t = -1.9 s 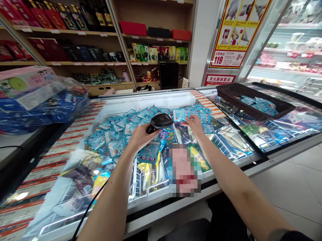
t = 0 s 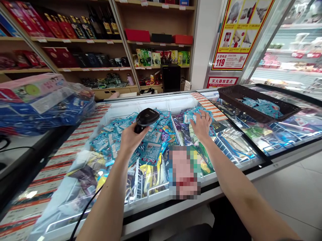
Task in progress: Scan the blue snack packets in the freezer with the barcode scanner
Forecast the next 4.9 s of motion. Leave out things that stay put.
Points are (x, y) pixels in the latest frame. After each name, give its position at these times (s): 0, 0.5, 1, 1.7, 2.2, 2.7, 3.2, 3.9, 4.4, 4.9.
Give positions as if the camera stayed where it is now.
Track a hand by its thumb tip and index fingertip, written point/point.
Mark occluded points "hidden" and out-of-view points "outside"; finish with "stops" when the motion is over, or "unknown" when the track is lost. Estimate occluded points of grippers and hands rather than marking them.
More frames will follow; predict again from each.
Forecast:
black barcode scanner: (146, 118) (140, 117) (139, 118) (141, 118) (148, 121) (152, 124) (152, 125) (155, 126) (150, 122) (148, 122)
blue snack packet: hidden (152, 137) (151, 137) (163, 124) (178, 116) (180, 117) (179, 116) (179, 115) (198, 114) (201, 113)
left hand: (149, 128)/(144, 130) (143, 128)/(139, 129) (142, 128)/(138, 130) (143, 128)/(140, 130) (149, 132)/(144, 134) (153, 134)/(148, 135) (154, 135)/(148, 137) (156, 135)/(151, 137) (152, 132)/(147, 135) (151, 132)/(145, 135)
right hand: (193, 119)/(194, 115) (172, 128)/(171, 129) (154, 136)/(160, 136) (170, 123)/(173, 121) (179, 122)/(185, 121) (180, 124)/(185, 120) (181, 123)/(185, 120) (181, 123)/(185, 121) (199, 116)/(202, 113) (201, 114)/(208, 110)

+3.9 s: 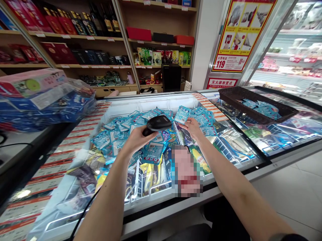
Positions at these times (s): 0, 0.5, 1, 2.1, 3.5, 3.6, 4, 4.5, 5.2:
black barcode scanner: (158, 124) (153, 120) (152, 120) (151, 120) (158, 125) (158, 125) (157, 123) (153, 121) (150, 120)
blue snack packet: (182, 114) (200, 114) (203, 113) hidden hidden hidden hidden hidden hidden
blue snack packet: hidden hidden hidden (168, 126) (178, 118) (178, 118) (179, 117) (194, 116) (195, 116)
left hand: (159, 134)/(154, 135) (155, 130)/(149, 133) (154, 130)/(148, 133) (153, 129)/(148, 132) (159, 134)/(154, 135) (159, 135)/(154, 135) (158, 134)/(153, 134) (154, 131)/(149, 133) (152, 129)/(146, 132)
right hand: (183, 122)/(187, 120) (201, 116)/(203, 112) (203, 114)/(210, 110) (167, 123)/(174, 120) (182, 120)/(185, 115) (182, 120)/(185, 116) (184, 120)/(187, 115) (197, 119)/(200, 112) (191, 122)/(191, 120)

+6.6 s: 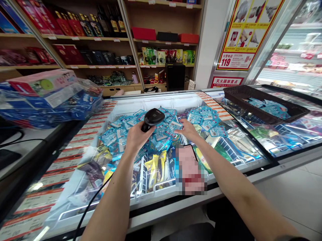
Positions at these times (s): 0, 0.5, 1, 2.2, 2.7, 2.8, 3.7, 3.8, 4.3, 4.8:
black barcode scanner: (153, 117) (160, 121) (162, 123) (164, 123) (164, 122) (164, 122) (161, 121) (161, 121) (154, 117) (151, 116)
blue snack packet: (175, 126) (183, 119) (180, 120) (179, 120) (180, 120) (180, 120) (197, 117) (197, 117) hidden hidden
left hand: (155, 127)/(151, 130) (161, 131)/(156, 132) (163, 132)/(158, 132) (164, 133)/(159, 133) (165, 132)/(160, 131) (166, 133)/(160, 132) (162, 130)/(157, 132) (163, 130)/(156, 133) (156, 127)/(151, 129) (154, 126)/(150, 128)
right hand: (175, 132)/(179, 122) (182, 122)/(185, 119) (179, 124)/(183, 121) (178, 124)/(182, 122) (178, 125)/(182, 122) (178, 125)/(182, 122) (195, 118)/(197, 113) (188, 121)/(190, 116) (191, 121)/(189, 119) (161, 135)/(165, 131)

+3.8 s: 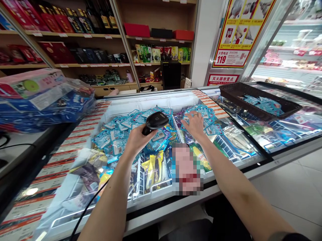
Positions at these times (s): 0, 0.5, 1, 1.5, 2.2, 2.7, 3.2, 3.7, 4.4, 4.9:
black barcode scanner: (156, 121) (148, 118) (146, 117) (147, 117) (152, 119) (157, 123) (158, 124) (158, 124) (150, 119) (149, 119)
blue snack packet: hidden (157, 135) (156, 135) (157, 133) (178, 114) (178, 114) (178, 113) (178, 113) (192, 116) (190, 116)
left hand: (157, 131)/(151, 134) (151, 128)/(146, 130) (148, 127)/(145, 129) (149, 127)/(146, 129) (154, 130)/(149, 131) (159, 134)/(154, 134) (160, 135)/(154, 136) (160, 134)/(154, 136) (152, 130)/(147, 132) (151, 129)/(147, 133)
right hand: (183, 121)/(186, 116) (187, 121)/(185, 118) (157, 135)/(161, 131) (157, 132)/(160, 130) (180, 116)/(186, 118) (180, 116)/(186, 118) (180, 116)/(185, 118) (180, 116)/(186, 118) (183, 119)/(187, 113) (184, 119)/(184, 118)

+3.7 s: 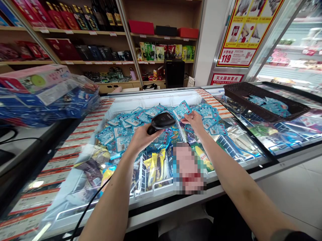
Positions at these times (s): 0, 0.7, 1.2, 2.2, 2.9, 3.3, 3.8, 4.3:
black barcode scanner: (162, 121) (154, 117) (152, 117) (153, 117) (155, 119) (158, 121) stops
blue snack packet: (182, 111) (196, 114) (193, 115) hidden hidden hidden hidden hidden
blue snack packet: hidden hidden hidden (174, 123) (177, 113) stops
left hand: (163, 132)/(157, 133) (156, 127)/(150, 130) (154, 127)/(150, 130) (155, 127)/(150, 130) (157, 129)/(152, 131) (159, 130)/(153, 134) stops
right hand: (184, 114)/(190, 116) (187, 117)/(191, 112) (187, 118)/(187, 117) (174, 126)/(177, 120) (180, 118)/(183, 111) (181, 118)/(181, 113) stops

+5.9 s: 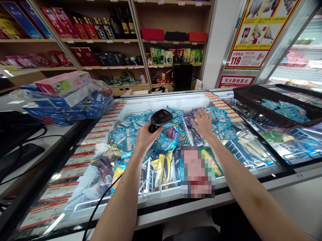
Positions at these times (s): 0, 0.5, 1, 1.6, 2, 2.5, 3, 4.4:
black barcode scanner: (160, 118) (151, 116) (151, 116) (153, 117) (154, 117) (159, 118) (166, 122) (163, 119)
blue snack packet: hidden (171, 116) (169, 117) (174, 118) (176, 118) (191, 116) (189, 116) (215, 115)
left hand: (163, 128)/(159, 130) (154, 125)/(150, 128) (154, 124)/(151, 127) (156, 125)/(152, 128) (157, 126)/(153, 127) (161, 127)/(156, 130) (168, 132)/(162, 135) (165, 129)/(158, 131)
right hand: (193, 119)/(194, 113) (176, 113)/(176, 108) (170, 118)/(170, 114) (179, 122)/(184, 120) (182, 122)/(186, 120) (196, 119)/(199, 118) (194, 120)/(197, 119) (210, 116)/(214, 113)

